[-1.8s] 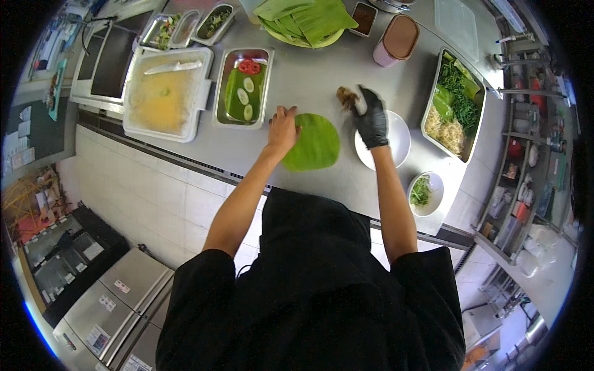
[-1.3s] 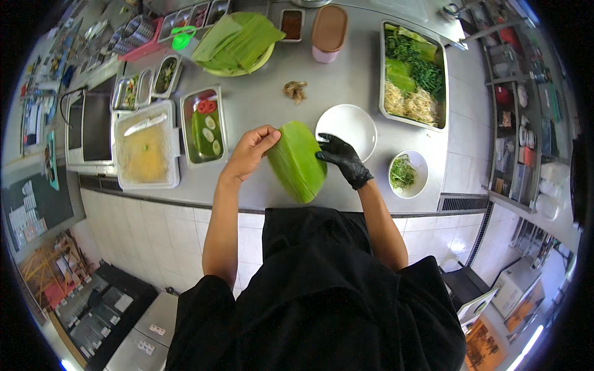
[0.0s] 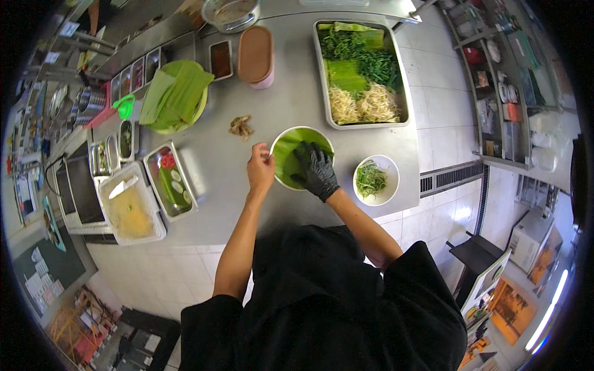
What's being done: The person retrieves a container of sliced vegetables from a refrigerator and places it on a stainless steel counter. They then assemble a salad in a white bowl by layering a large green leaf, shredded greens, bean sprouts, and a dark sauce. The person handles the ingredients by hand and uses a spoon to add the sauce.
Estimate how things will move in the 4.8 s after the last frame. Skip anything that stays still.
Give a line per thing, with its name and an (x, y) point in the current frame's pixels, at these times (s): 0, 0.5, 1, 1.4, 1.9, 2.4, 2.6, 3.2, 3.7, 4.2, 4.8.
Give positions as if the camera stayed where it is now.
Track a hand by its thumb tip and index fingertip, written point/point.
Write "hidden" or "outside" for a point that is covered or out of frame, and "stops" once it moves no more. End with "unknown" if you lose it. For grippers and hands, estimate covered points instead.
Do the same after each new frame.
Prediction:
clump of blanched leafy greens: hidden (337, 45) (350, 29) (370, 13) (303, 148) (293, 162) stops
bunch of long blanched greens: hidden hidden hidden hidden hidden hidden hidden (341, 48) (349, 24) outside (314, 142)
left hand: (272, 156)/(264, 145) (272, 165)/(262, 154) (273, 172)/(264, 163) (277, 172)/(265, 163) (278, 172)/(265, 164) (280, 174)/(266, 166) (279, 174)/(266, 166) (277, 178)/(267, 171) (278, 176)/(268, 167) stops
right hand: (295, 176)/(297, 149) (337, 53)/(340, 39) (349, 29)/(348, 23) (370, 11)/(364, 3) (308, 144)/(301, 133) (301, 179)/(299, 166) (300, 185)/(299, 173) (340, 43)/(341, 40) (366, 14)/(361, 11) outside (325, 142)/(318, 129)

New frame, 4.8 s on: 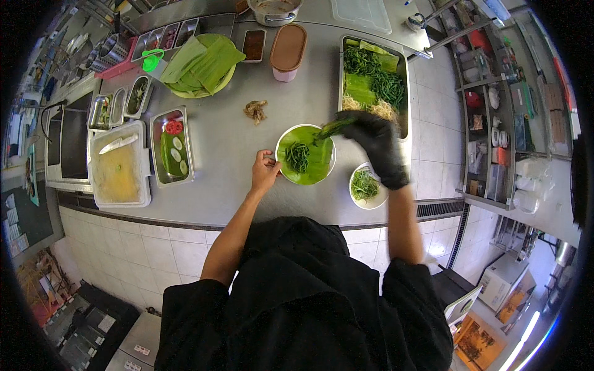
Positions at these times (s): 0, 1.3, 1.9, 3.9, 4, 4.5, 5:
bunch of long blanched greens: (334, 128) (306, 148) (299, 145) (304, 147) (303, 145) (298, 148) (309, 148)
left hand: (281, 162)/(272, 154) (282, 163)/(277, 152) (282, 163)/(276, 152) (282, 164)/(277, 152) (282, 164)/(277, 151) (283, 164)/(278, 152) (290, 159)/(285, 151)
right hand: (344, 129)/(340, 118) (306, 156)/(313, 149) (295, 151)/(296, 141) (303, 160)/(308, 150) (296, 159)/(298, 154) (296, 153)/(294, 141) (315, 164)/(321, 152)

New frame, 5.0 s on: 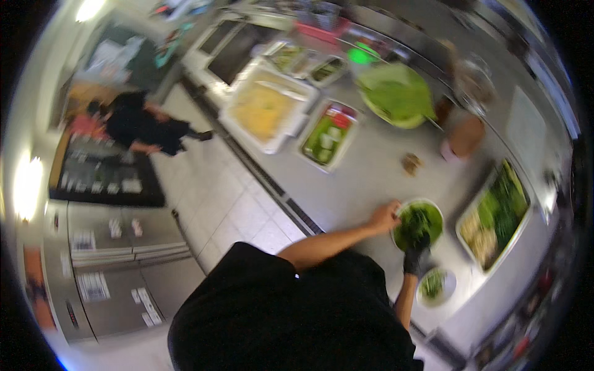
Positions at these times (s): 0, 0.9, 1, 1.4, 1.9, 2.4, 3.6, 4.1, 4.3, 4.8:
thin strand of blanched greens: hidden hidden hidden hidden hidden hidden (498, 189) (516, 185) (522, 176) (543, 179)
left hand: (399, 220)/(399, 211) (390, 214)/(390, 212) (391, 219)/(392, 214) (397, 222)/(396, 212) (391, 220)/(392, 211) (389, 220)/(389, 212) (383, 224)/(385, 215) (385, 222)/(386, 215) (386, 222)/(387, 215) (388, 218)/(389, 212)
right hand: (412, 239)/(423, 232) (410, 249)/(418, 243) (410, 246)/(418, 241) (422, 221)/(427, 212) (430, 221)/(432, 210) (420, 230)/(422, 224) (500, 185)/(500, 185) (522, 184)/(524, 183) (532, 181)/(533, 179) (556, 193)/(556, 182)

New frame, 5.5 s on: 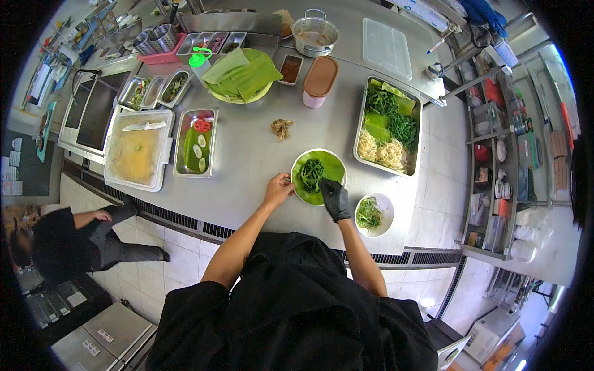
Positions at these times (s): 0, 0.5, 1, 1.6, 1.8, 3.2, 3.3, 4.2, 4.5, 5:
handful of bean sprouts: hidden hidden hidden hidden hidden (363, 146) (366, 149) (375, 152) (325, 172) (325, 169)
right hand: (321, 185)/(323, 181) (326, 185)/(323, 182) (312, 190)/(316, 181) (323, 185)/(325, 176) (314, 188)/(320, 178) (361, 153)/(365, 142) (366, 152)/(368, 142) (372, 153)/(376, 148) (327, 179)/(332, 171) (330, 173)/(332, 170)

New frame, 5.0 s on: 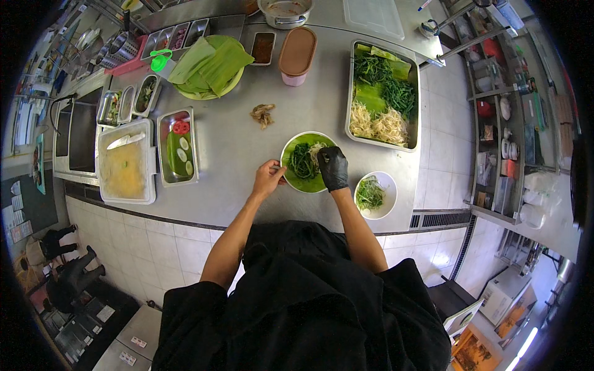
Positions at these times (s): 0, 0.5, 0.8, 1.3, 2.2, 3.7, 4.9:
pinch of bean sprouts: hidden hidden (352, 113) (360, 118) (326, 166) (321, 169) hidden
right hand: (322, 155)/(324, 150) (338, 151)/(341, 145) (349, 119)/(354, 103) (358, 121)/(359, 110) (327, 171)/(332, 162) (344, 157)/(342, 154) (336, 147)/(335, 145)

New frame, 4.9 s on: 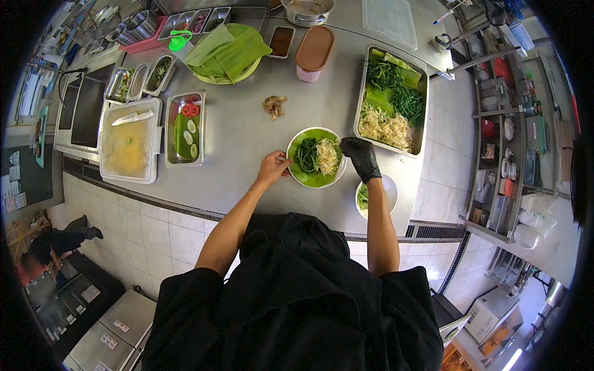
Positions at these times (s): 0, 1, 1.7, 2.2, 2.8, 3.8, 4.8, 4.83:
handful of chopped green beans: hidden hidden hidden (408, 106) (405, 104) (325, 173) stops
left hand: (291, 159)/(289, 159) (289, 161)/(287, 148) (286, 164)/(284, 152) (287, 166)/(285, 155) (295, 172)/(286, 160) stops
right hand: (343, 146)/(342, 144) (326, 165)/(326, 154) (335, 156)/(338, 146) (398, 101)/(401, 99) (407, 100)/(409, 99) (329, 178)/(327, 165) (322, 183)/(328, 172) (322, 184)/(327, 173)

